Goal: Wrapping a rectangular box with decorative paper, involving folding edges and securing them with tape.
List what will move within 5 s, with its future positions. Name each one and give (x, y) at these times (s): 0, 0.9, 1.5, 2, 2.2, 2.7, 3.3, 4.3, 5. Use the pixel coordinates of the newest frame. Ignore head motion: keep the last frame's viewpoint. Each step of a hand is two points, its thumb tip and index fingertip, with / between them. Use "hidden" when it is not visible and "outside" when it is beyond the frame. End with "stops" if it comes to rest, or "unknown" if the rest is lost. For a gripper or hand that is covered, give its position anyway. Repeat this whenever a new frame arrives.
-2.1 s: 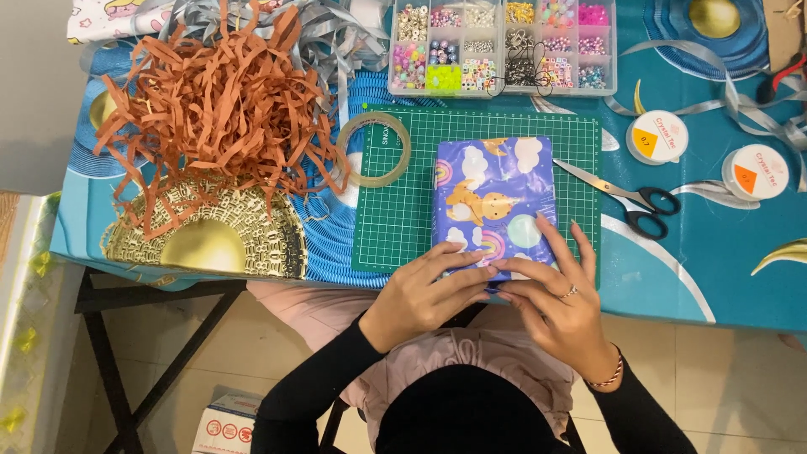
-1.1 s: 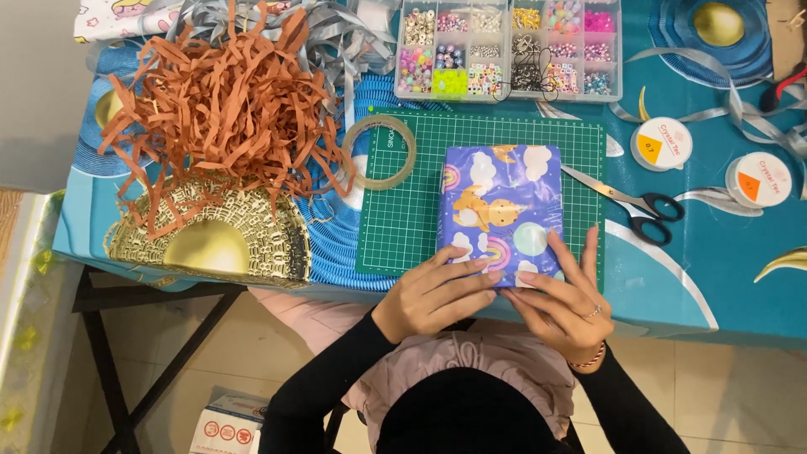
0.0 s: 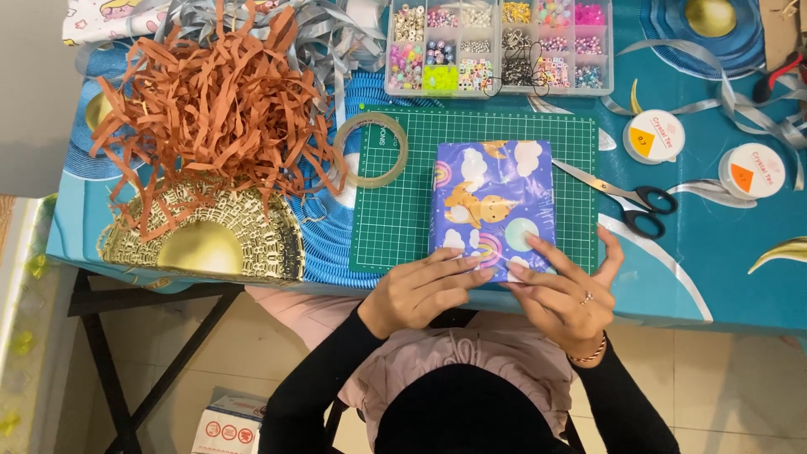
box wrapped in purple patterned paper: (493, 212) (493, 210) (493, 210) (489, 211) (490, 212) (493, 237) stops
roll of clear tape: (371, 149) (371, 149) (371, 149) (371, 149) (371, 149) (371, 149) (365, 151) outside (624, 43)
black-handled scissors: (618, 193) (618, 193) (618, 193) (618, 193) (618, 193) (618, 193) (622, 209) hidden outside
left hand: (472, 290)/(467, 292) (455, 277)/(432, 268) (441, 270)/(427, 278) (437, 270)/(428, 283) (437, 270)/(427, 276) (401, 261)/(407, 263) (378, 175)/(376, 163) (550, 55)/outside (573, 155)/(603, 61)
right hand: (506, 270)/(519, 290) (506, 271)/(525, 292) (507, 271)/(525, 291) (506, 266)/(523, 283) (507, 268)/(523, 286) (665, 208)/(678, 195) (657, 242)/(667, 216) outside (709, 61)/outside

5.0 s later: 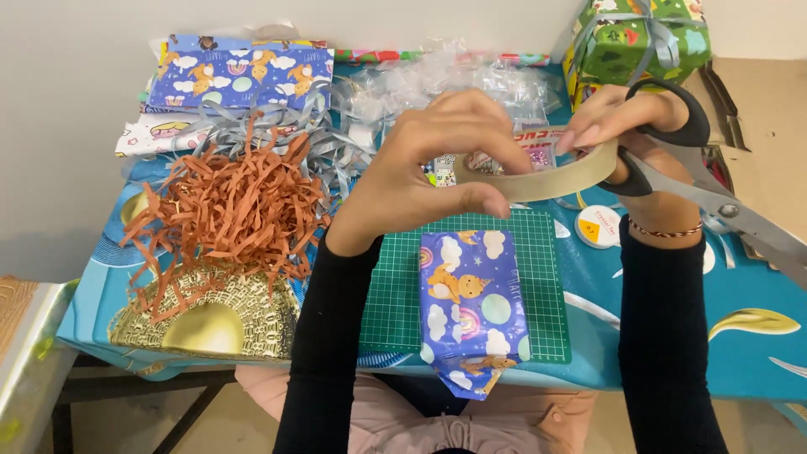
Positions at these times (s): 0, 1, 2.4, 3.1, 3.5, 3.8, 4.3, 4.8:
roll of clear tape: (536, 169) (520, 95) (557, 133) (575, 141) (571, 137) (571, 131) (577, 145) (579, 161)
black-handled scissors: (700, 189) (677, 158) (698, 185) (709, 189) (700, 187) (698, 175) (697, 195) (690, 213)
left hand: (513, 230)/(522, 179) (442, 68)/(489, 82) (488, 98)/(522, 72) (501, 107)/(531, 84) (500, 103)/(534, 85) (502, 102)/(533, 82) (503, 110)/(533, 85) (509, 118)/(540, 95)
right hand: (593, 177)/(592, 144) (602, 162)/(543, 117) (624, 180)/(592, 176) (654, 200)/(594, 204) (632, 191)/(589, 208) (634, 176)/(601, 196) (646, 211)/(594, 219) (641, 232)/(591, 240)

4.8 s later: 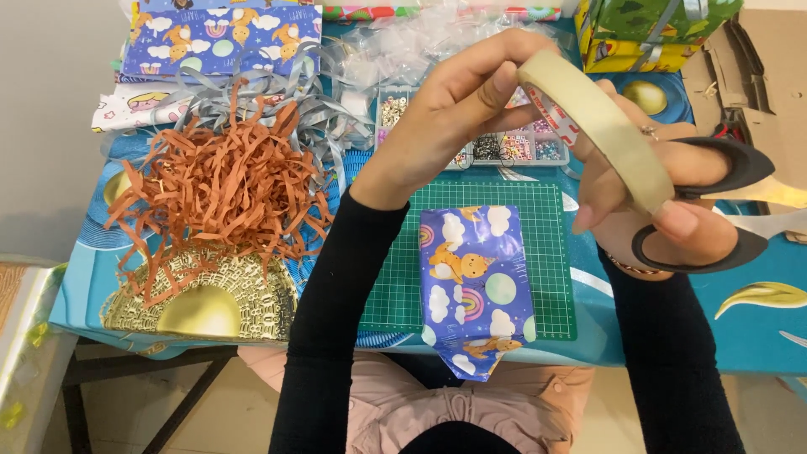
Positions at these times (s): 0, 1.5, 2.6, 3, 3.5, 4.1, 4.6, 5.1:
roll of clear tape: (594, 131) (602, 135) (566, 107) (542, 106) (543, 104) (543, 102) (553, 114) (561, 124)
black-handled scissors: (750, 206) (754, 194) (686, 120) (664, 112) (643, 103) (659, 96) (679, 113) (677, 112)
left hand: (512, 81)/(549, 51) (523, 91)/(563, 80) (578, 111)/(548, 80) (558, 93)/(516, 101) (527, 105)/(542, 80) (506, 84)/(506, 95) (563, 112)/(532, 79) (539, 105)/(524, 116)
right hand: (665, 215)/(604, 223) (691, 197)/(638, 205) (629, 108)/(548, 112) (583, 102)/(537, 107) (564, 95)/(541, 118) (613, 87)/(539, 135) (616, 102)/(556, 111) (633, 98)/(544, 146)

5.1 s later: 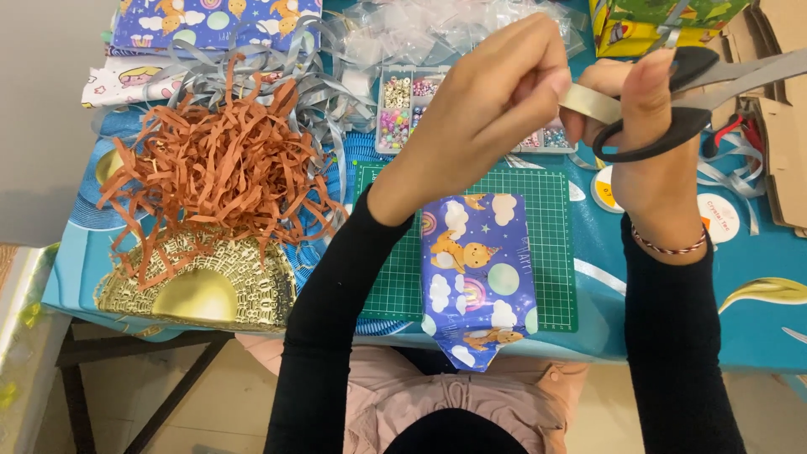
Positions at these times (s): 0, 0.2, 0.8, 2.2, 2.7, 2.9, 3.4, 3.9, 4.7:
roll of clear tape: (584, 103) (572, 107) (415, 158) (472, 194) (467, 198) (456, 203) (445, 210) (448, 209) (453, 220)
black-handled scissors: (712, 91) (723, 88) (663, 73) (594, 166) (581, 172) (578, 174) (567, 176) (580, 173) (555, 171)
left hand: (562, 81)/(545, 93) (525, 66)/(534, 83) (458, 81)/(435, 93) (468, 159)/(454, 154) (479, 164)/(460, 158) (478, 162)/(458, 158) (477, 168)/(455, 160) (478, 166)/(452, 156) (457, 166)/(435, 161)
right hand: (667, 74)/(561, 129) (695, 66)/(576, 150) (553, 133)/(528, 108) (630, 217)/(661, 168) (612, 225)/(637, 172) (610, 224)/(640, 173) (605, 222)/(634, 177) (624, 214)/(635, 173) (593, 205)/(615, 171)

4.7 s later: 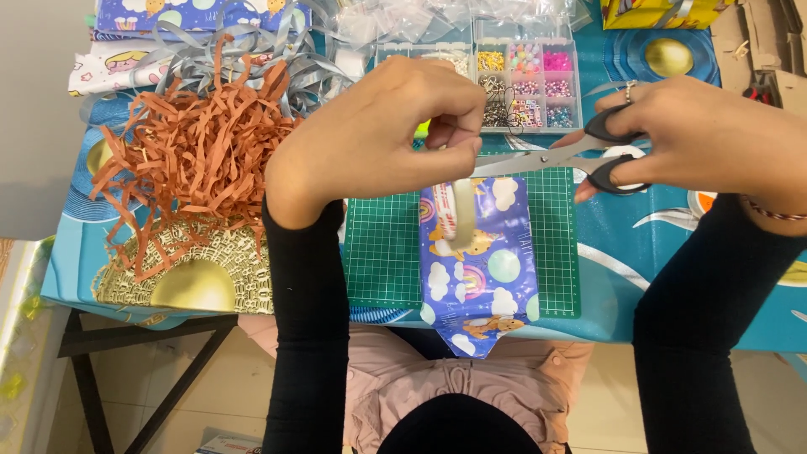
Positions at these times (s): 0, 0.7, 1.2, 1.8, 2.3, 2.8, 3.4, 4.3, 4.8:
box wrapped in purple patterned paper: (478, 255) (478, 255) (478, 255) (478, 255) (478, 255) (477, 249) (478, 241) stops
roll of clear tape: (455, 212) (369, 219) stops
black-handled scissors: (564, 155) (524, 133) (566, 112) (579, 210) stops
small piece of clear tape: hidden (411, 75) (413, 57) (533, 326) (505, 333) (501, 351) hidden hidden hidden
left hand: (460, 154)/(436, 149) (407, 81)/(398, 96) (418, 61)/(406, 71) (513, 319)/(489, 378) (497, 333)/(485, 381) (456, 325)/(467, 314) (463, 317)/(458, 315) (470, 307)/(474, 303) (462, 308)/(472, 300)
right hand: (603, 191)/(627, 154) (541, 153)/(560, 147) (605, 141)/(601, 121) (635, 207)/(649, 198) (521, 335)/(516, 322) (509, 343)/(498, 357) (497, 325)/(517, 332) (492, 307)/(523, 306) (502, 388)/(483, 324)

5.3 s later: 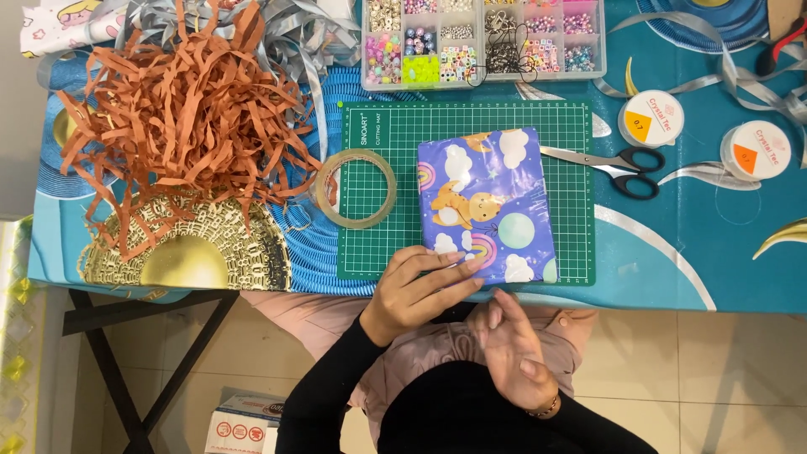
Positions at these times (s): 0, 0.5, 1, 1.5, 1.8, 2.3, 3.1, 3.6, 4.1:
left hand: (469, 283)/(479, 275) (473, 281)/(476, 295) (474, 282)/(487, 287) (468, 279)/(487, 280) (470, 281)/(492, 279) (472, 282)/(477, 277) (475, 277)/(495, 290) (470, 274)/(493, 280) (470, 273)/(493, 278)
right hand: (525, 365)/(496, 291) (519, 384)/(488, 287) (523, 382)/(486, 291) (525, 372)/(486, 288) (518, 345)/(486, 287) (527, 343)/(498, 302) (520, 340)/(490, 289) stops

